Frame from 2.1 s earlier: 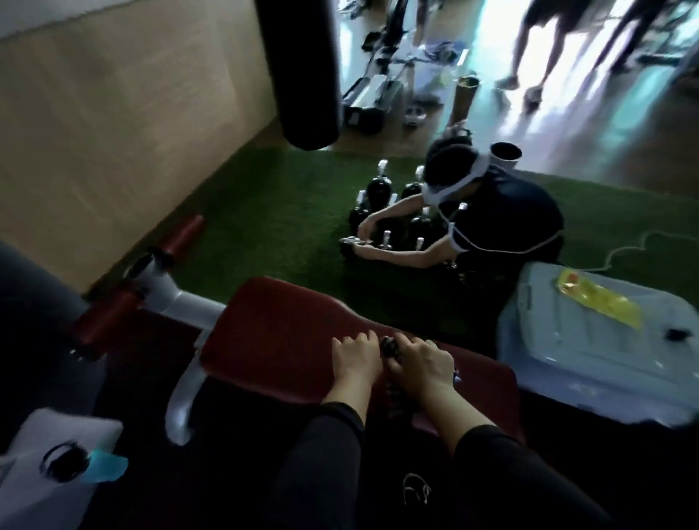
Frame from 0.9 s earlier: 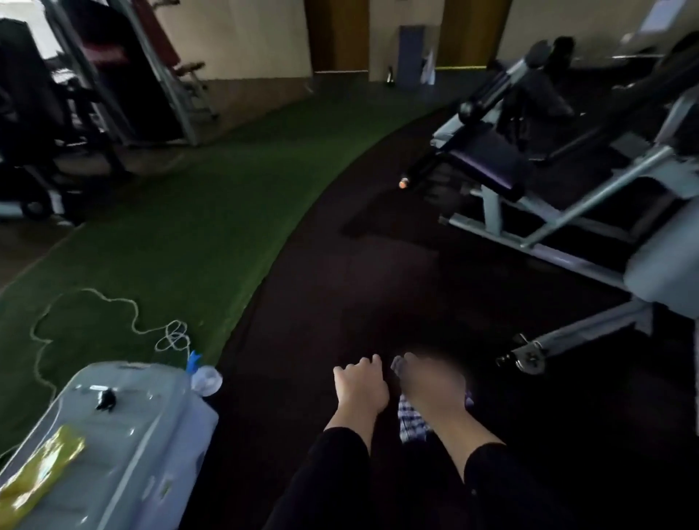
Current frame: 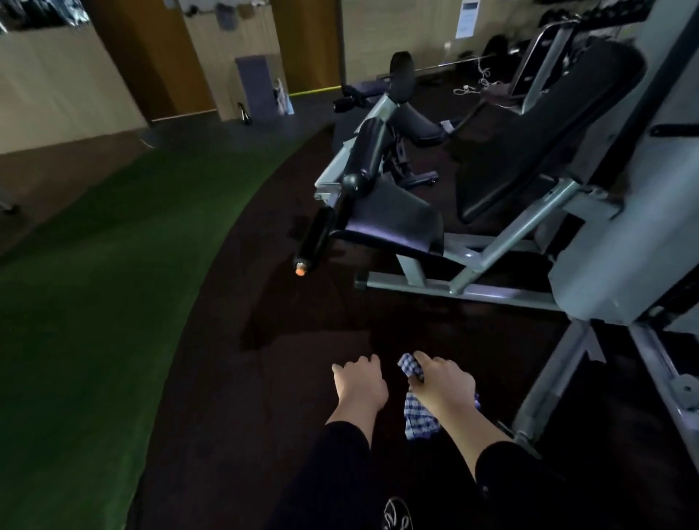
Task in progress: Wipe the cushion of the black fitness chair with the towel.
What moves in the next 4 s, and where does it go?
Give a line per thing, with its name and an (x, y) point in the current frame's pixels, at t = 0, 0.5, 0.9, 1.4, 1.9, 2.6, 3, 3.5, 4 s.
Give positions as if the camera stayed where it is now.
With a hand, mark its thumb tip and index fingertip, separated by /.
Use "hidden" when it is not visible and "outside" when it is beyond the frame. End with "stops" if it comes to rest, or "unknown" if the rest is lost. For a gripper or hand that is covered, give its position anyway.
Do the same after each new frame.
blue and white checkered towel: (419, 404) (416, 274) (429, 224) (428, 220) (419, 230) (420, 233) (417, 231) (419, 230) (423, 231)
left hand: (378, 377)/(372, 355) (388, 248)/(386, 244) (407, 206)/(406, 202) (410, 208)/(409, 202) (409, 220)/(409, 212) stops
right hand: (411, 370)/(413, 349) (414, 253)/(419, 247) (432, 207)/(438, 200) (431, 208)/(435, 203) (417, 222)/(417, 218) (418, 228)/(417, 219) (416, 230)/(414, 221) (419, 229)/(417, 220) (424, 230)/(420, 223)

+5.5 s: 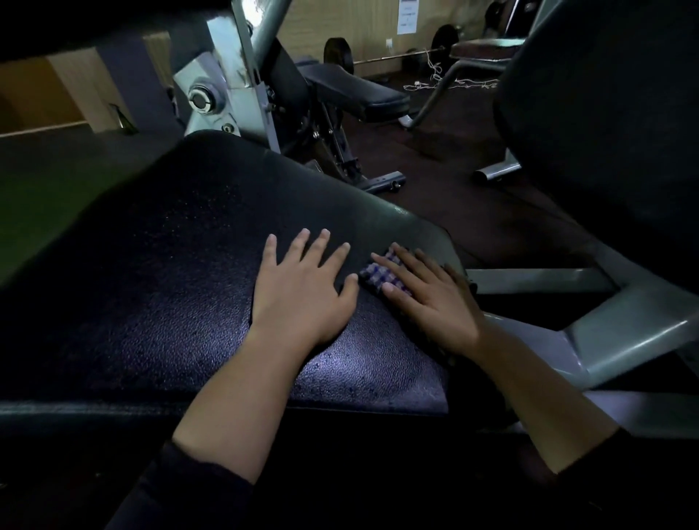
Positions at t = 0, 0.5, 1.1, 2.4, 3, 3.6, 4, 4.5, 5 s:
blue and white checkered towel: (388, 278) (418, 240) (426, 233) (415, 227) (331, 213) (322, 199) (334, 185) (345, 188) (338, 191)
left hand: (357, 266)/(349, 230) (357, 265)/(349, 228) (358, 264)/(350, 227) (356, 266)/(348, 227) (326, 225)/(305, 193) (326, 223)/(296, 184) (327, 222)/(299, 183) (332, 228)/(297, 184) (334, 229)/(296, 185)
right hand: (391, 289)/(373, 253) (423, 241)/(428, 226) (423, 232)/(425, 225) (416, 230)/(417, 222) (329, 219)/(328, 192) (321, 209)/(320, 183) (335, 192)/(337, 171) (343, 194)/(344, 176) (339, 197)/(337, 175)

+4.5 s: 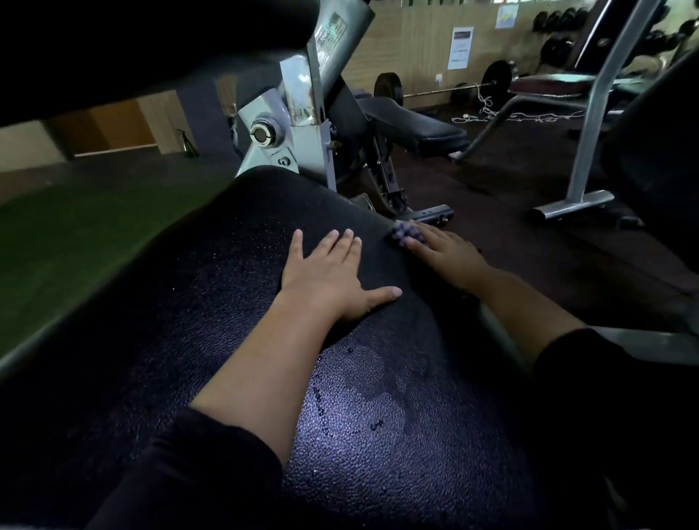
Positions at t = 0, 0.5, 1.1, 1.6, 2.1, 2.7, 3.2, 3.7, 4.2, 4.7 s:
blue and white checkered towel: (407, 234) (401, 238) (392, 291) (354, 308) (345, 313) (353, 345) (351, 357) (339, 396) (323, 507) outside
left hand: (398, 286)/(358, 230) (399, 288)/(357, 231) (372, 326)/(357, 269) (309, 307)/(320, 264) (309, 303)/(322, 264) (307, 303)/(321, 265) (305, 326)/(320, 289) (228, 388)/(254, 319) (210, 376)/(246, 318) (197, 363)/(231, 309)
right hand: (405, 241)/(405, 220) (402, 245)/(399, 220) (389, 305)/(389, 265) (345, 325)/(344, 276) (338, 333)/(334, 277) (351, 374)/(333, 304) (347, 376)/(332, 320) (333, 420)/(307, 342) outside/(272, 455) outside/(241, 483)

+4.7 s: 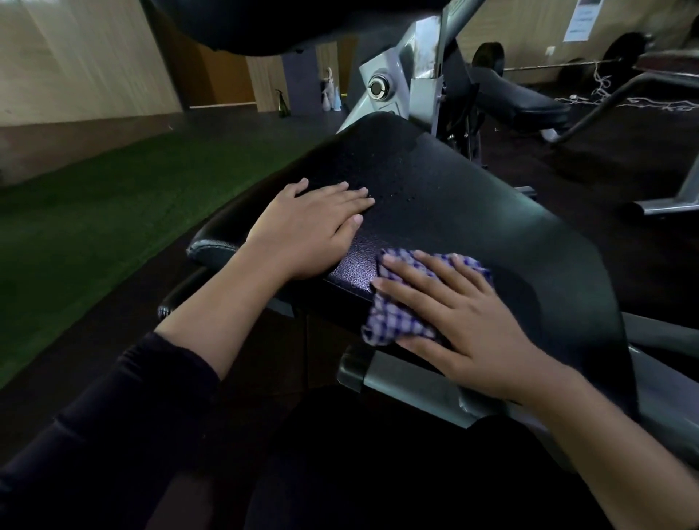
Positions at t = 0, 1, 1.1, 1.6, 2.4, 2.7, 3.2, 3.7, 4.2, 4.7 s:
blue and white checkered towel: (406, 304) (374, 254) (372, 254) (335, 201) (287, 199) (325, 247) (303, 249) (360, 193) (407, 183) (414, 177)
left hand: (356, 212)/(374, 190) (340, 202)/(350, 190) (315, 201)/(324, 194) (259, 209)/(259, 184) (221, 214)/(238, 195) (217, 216)/(234, 196) (231, 204)/(244, 190) (320, 173)/(316, 150) (315, 170)/(314, 148) (321, 171)/(316, 147)
right hand: (399, 330)/(380, 276) (365, 267)/(350, 214) (365, 265)/(346, 217) (320, 198)/(308, 168) (270, 200)/(264, 173) (319, 263)/(288, 228) (299, 274)/(266, 230) (357, 209)/(335, 182) (399, 196)/(396, 169) (410, 188)/(409, 163)

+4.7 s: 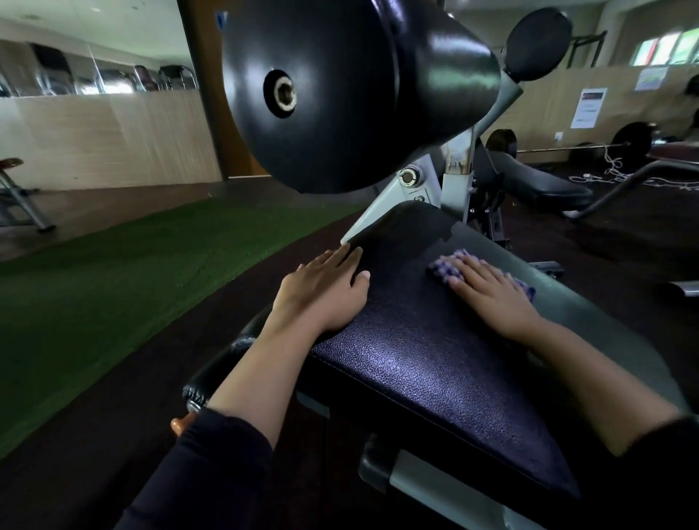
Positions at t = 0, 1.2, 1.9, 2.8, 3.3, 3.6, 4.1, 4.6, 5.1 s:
blue and white checkered towel: (454, 270) (416, 256) (426, 244) (437, 230) (409, 218) (406, 210) (417, 218) (421, 215) (419, 211)
left hand: (366, 267)/(360, 241) (383, 252)/(367, 228) (391, 244)/(369, 225) (384, 238)/(370, 222) (414, 234)/(388, 214) (419, 232)/(390, 211) (419, 234)/(391, 211) (418, 233)/(389, 209) (419, 231)/(389, 215)
right hand: (451, 281)/(448, 255) (406, 264)/(401, 237) (417, 250)/(417, 231) (430, 235)/(432, 218) (404, 225)/(396, 212) (398, 211)/(393, 205) (409, 223)/(404, 210) (418, 218)/(417, 204) (415, 213)/(417, 205)

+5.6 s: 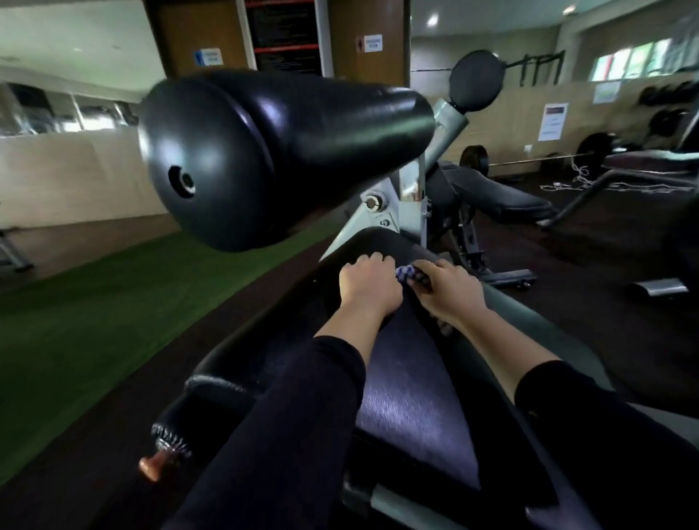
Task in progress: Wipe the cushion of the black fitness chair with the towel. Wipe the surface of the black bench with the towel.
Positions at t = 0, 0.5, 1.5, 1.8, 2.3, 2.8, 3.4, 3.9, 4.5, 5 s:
blue and white checkered towel: (414, 278) (467, 282) hidden hidden hidden outside outside (166, 142) (260, 137) (327, 134)
left hand: (393, 273)/(386, 261) (447, 264)/(441, 256) unknown
right hand: (409, 280)/(412, 266) (472, 274)/(471, 266) unknown

